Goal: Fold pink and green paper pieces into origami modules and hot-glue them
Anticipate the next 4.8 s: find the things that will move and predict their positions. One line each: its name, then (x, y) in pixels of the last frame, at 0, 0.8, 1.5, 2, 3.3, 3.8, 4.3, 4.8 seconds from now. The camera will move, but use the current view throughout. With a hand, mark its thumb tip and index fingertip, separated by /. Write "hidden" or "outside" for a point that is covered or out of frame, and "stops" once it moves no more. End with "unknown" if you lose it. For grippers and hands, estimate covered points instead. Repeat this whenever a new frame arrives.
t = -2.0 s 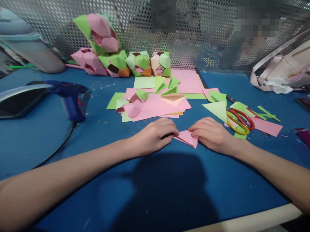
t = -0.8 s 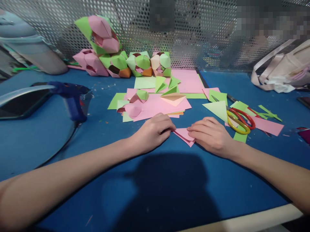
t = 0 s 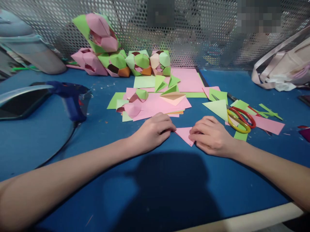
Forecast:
small pink origami paper square: (186, 135) (186, 135) (186, 135) (188, 135) (187, 136) (189, 135) (191, 135) (193, 136)
left hand: (170, 128)/(177, 132) (170, 128)/(177, 133) (170, 128)/(177, 133) (176, 135)/(183, 134) (181, 139)/(181, 140) (174, 138)/(173, 137) (175, 137)/(176, 136) (184, 139)/(190, 130)
right hand: (195, 139)/(191, 140) (195, 141)/(191, 142) (195, 140)/(191, 142) (197, 144)/(193, 143) (198, 139)/(189, 136) (212, 135)/(201, 135) unknown

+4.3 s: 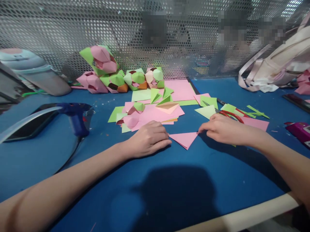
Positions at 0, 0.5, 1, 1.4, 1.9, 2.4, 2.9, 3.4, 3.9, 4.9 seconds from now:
small pink origami paper square: (185, 139) (186, 140) (180, 134) (182, 133) (182, 136) (182, 140) (183, 141) (183, 141) (179, 134) (177, 135)
left hand: (170, 142)/(171, 141) (178, 143)/(183, 135) (173, 132)/(172, 131) (174, 131)/(172, 130) (169, 135)/(175, 129) (168, 135)/(178, 135) (170, 137)/(177, 136) (168, 137)/(172, 136) (173, 136)/(173, 127) (175, 138)/(178, 130)

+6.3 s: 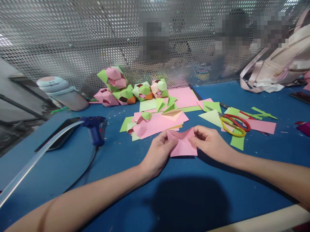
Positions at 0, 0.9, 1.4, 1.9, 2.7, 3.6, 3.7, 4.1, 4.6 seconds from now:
small pink origami paper square: (183, 143) (181, 145) (181, 144) (182, 144) (176, 136) (188, 148) (188, 147) (188, 148) (191, 153)
left hand: (180, 139)/(181, 134) (180, 146)/(181, 139) (179, 142)/(183, 134) (181, 141)/(183, 137) (176, 135)/(173, 132) (181, 150)/(182, 132) (180, 151)/(182, 132) (179, 152)/(184, 132) (179, 155)/(188, 135)
right hand: (191, 138)/(195, 141) (190, 141)/(189, 143) (190, 139)/(192, 142) (189, 139)/(192, 144) (190, 133)/(187, 134) (197, 139)/(190, 139) (197, 139)/(189, 138) (196, 142)/(186, 136) (196, 144)/(184, 142)

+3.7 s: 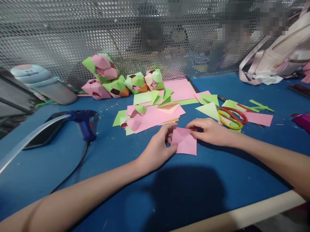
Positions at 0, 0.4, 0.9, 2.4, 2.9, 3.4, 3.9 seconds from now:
small pink origami paper square: (185, 141) (184, 142) (187, 147) (181, 138) (183, 144) (184, 150) (184, 149)
left hand: (176, 144)/(178, 126) (175, 146)/(180, 126) (175, 149)/(184, 128) (175, 138)/(174, 122) (173, 145)/(181, 126) stops
right hand: (194, 132)/(186, 131) (193, 135)/(183, 130) (192, 137)/(180, 135) (192, 134)/(182, 117) (193, 141)/(177, 126) (189, 142)/(177, 138) (193, 138)/(182, 133)

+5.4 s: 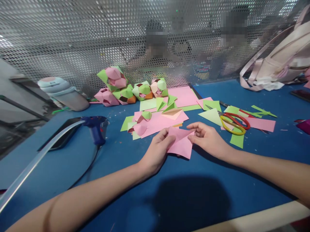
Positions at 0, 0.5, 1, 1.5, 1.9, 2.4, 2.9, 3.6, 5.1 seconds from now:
small pink origami paper square: (181, 142) (181, 143) (186, 149) (180, 147) (180, 148) (182, 147) (182, 149) stops
left hand: (177, 137)/(179, 132) (178, 135)/(181, 137) (184, 142)/(187, 145) (182, 139)/(183, 143) (181, 136)/(183, 140) (181, 135)/(182, 137) (181, 136)/(182, 138) (181, 143)/(182, 142) (183, 143)/(182, 144)
right hand: (189, 136)/(186, 130) (188, 135)/(187, 128) (188, 137)/(187, 137) (184, 143)/(183, 140) (186, 140)/(186, 143) (185, 139)/(186, 142) (184, 139)/(185, 142) (188, 141)/(183, 142) (186, 144)/(185, 147)

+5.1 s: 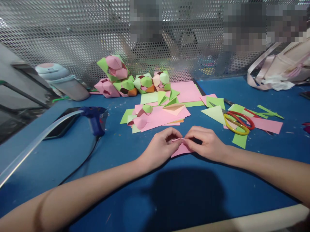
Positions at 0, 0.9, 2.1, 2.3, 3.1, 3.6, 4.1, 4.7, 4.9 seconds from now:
small pink origami paper square: (181, 148) (183, 145) (182, 151) (182, 149) (181, 149) (181, 150) (183, 142) (186, 139) (187, 142)
left hand: (184, 139)/(183, 140) (183, 138)/(187, 140) (183, 143)/(185, 147) (182, 143)/(184, 145) (181, 140)/(182, 146) (183, 139)/(182, 143) (180, 135)/(179, 138) stops
right hand: (186, 141)/(185, 144) (188, 139)/(185, 142) (187, 145)/(186, 148) (187, 143)/(186, 145) (186, 144)/(183, 142) (187, 138)/(185, 138) (192, 132)/(192, 132) (190, 135)/(191, 136) (191, 135)/(189, 138)

